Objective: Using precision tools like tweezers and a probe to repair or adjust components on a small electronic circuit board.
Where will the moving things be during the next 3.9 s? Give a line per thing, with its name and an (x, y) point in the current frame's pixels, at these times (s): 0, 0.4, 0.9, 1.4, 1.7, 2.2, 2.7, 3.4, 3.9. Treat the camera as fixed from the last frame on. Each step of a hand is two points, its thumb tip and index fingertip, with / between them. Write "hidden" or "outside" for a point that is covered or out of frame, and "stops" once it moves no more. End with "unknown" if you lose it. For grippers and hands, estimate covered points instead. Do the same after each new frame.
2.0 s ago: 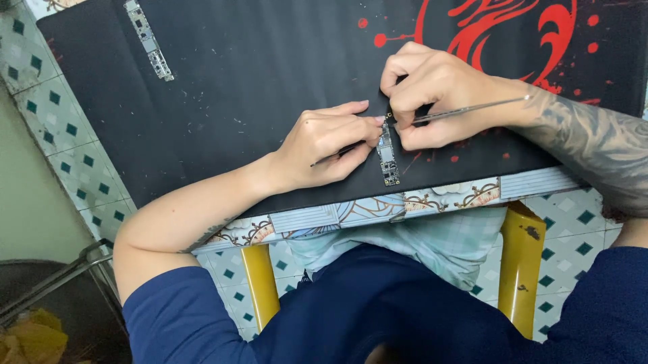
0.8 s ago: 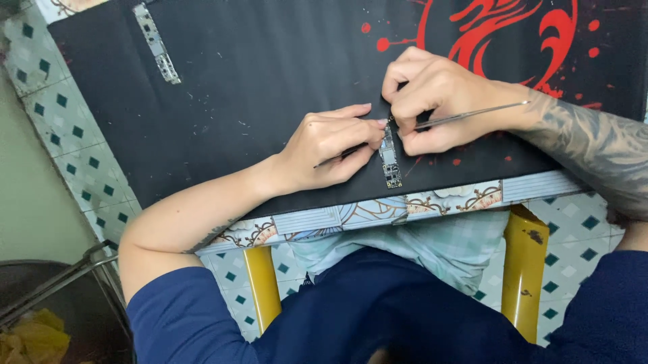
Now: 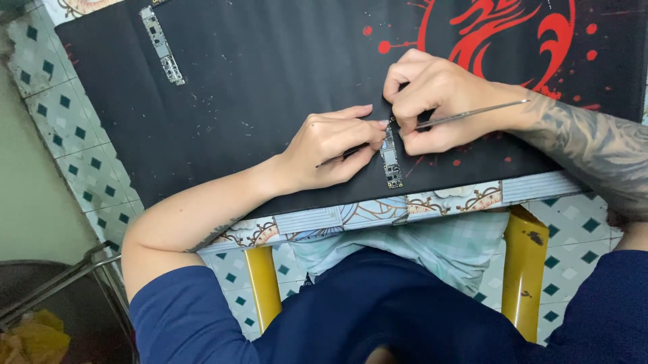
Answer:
silver metal tweezers: (465, 115) (464, 115) (463, 116) (463, 115) (470, 82) (465, 115) (462, 112) (462, 120) (463, 119)
right hand: (403, 139)/(423, 139) (403, 138)/(422, 138) (401, 138)/(421, 138) (403, 139)/(421, 139) (408, 78)/(423, 83) (403, 137)/(422, 137) stops

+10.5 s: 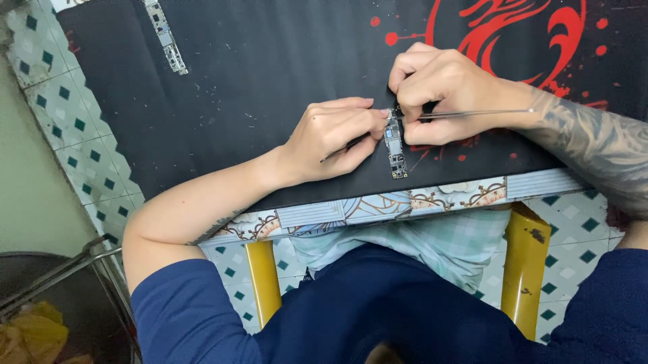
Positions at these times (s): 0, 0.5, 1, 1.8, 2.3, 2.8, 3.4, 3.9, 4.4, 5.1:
small L-shaped circuit board: (394, 145) (395, 144) (395, 144) (395, 143) (394, 143) (393, 143) (392, 145) (389, 96) (392, 110) (400, 104)
silver metal tweezers: (468, 113) (469, 110) (470, 111) (470, 108) (469, 109) (505, 60) (443, 85) (443, 62) (448, 103) (466, 58)
thin dark metal probe: (347, 147) (347, 145) (347, 146) (347, 145) (347, 146) (347, 147) (344, 163) (340, 144) (343, 149) (344, 149)
left hand: (373, 127)/(375, 136) (373, 126)/(377, 135) (373, 127)/(376, 136) (375, 125)/(376, 134) (374, 126)/(375, 135) (374, 129)/(378, 136) (387, 137)/(392, 130) (372, 108)/(376, 106) (382, 127)/(385, 124) (384, 129)/(390, 123)
right hand: (402, 126)/(426, 127) (406, 129)/(427, 129) (406, 127)/(427, 128) (405, 127)/(427, 128) (409, 128)/(428, 128) (405, 70)/(431, 75) (396, 132)/(385, 66) (400, 85)/(390, 39) (394, 110)/(404, 98) (414, 44)/(412, 43)

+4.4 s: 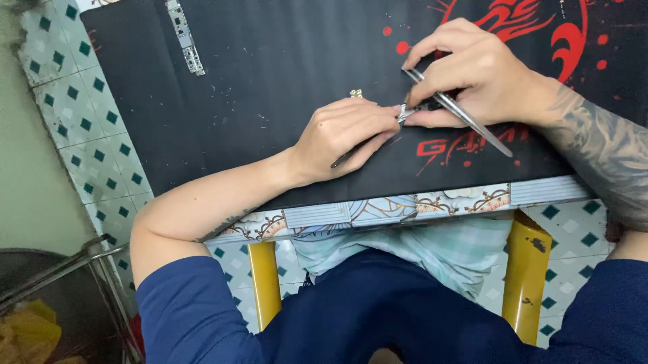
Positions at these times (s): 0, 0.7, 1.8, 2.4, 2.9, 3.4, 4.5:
small L-shaped circuit board: (402, 114) (410, 109) (408, 121) (403, 126) (413, 125) (414, 123) (413, 136)
silver metal tweezers: (456, 110) (474, 68) (466, 103) (459, 123) (482, 84) (496, 89) (490, 110)
left hand: (392, 131)/(395, 128) (394, 132)/(400, 127) (392, 140)/(398, 136) (391, 136)/(398, 134) (398, 136)/(404, 133) (396, 139)/(408, 140) (396, 143)/(404, 146)
right hand: (404, 115)/(414, 104) (424, 53)/(423, 52) (416, 120)/(431, 106) (413, 137)/(415, 128) (426, 79)/(406, 68) (435, 128)/(452, 126) (429, 149)/(450, 141)

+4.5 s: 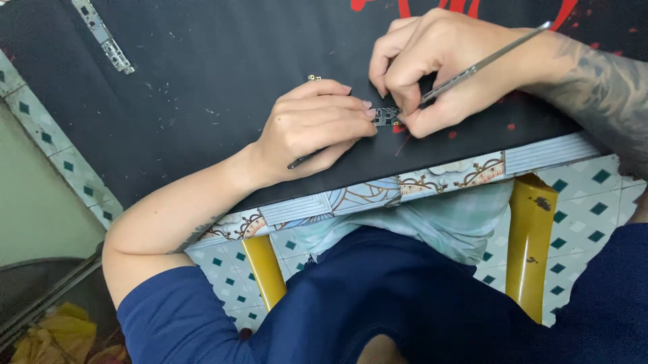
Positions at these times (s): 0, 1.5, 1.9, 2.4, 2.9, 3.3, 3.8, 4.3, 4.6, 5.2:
silver metal tweezers: (471, 71) (454, 85) (453, 84) (453, 86) (454, 83) stops
right hand: (403, 128)/(427, 116) (388, 133)/(412, 122) (390, 130)/(412, 124) (392, 129)/(412, 123) (390, 126)/(410, 117) stops

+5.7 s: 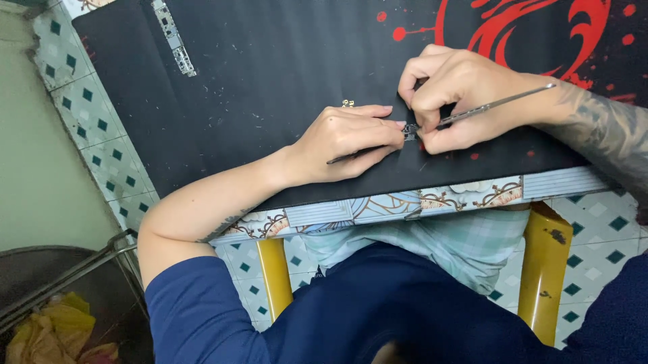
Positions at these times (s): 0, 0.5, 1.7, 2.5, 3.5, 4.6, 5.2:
small L-shaped circuit board: (408, 132) (411, 132) (424, 130) stops
silver metal tweezers: (484, 108) (532, 28) (532, 88) (506, 117) stops
thin dark metal probe: (354, 155) (345, 164) (361, 163) stops
left hand: (392, 142)/(399, 147) (393, 146)/(400, 148) (411, 145)/(418, 144) (407, 142)/(412, 145) stops
right hand: (423, 141)/(442, 134) (448, 52)/(462, 56) (445, 124)/(468, 122) (436, 138)/(460, 139) (433, 141)/(457, 138) stops

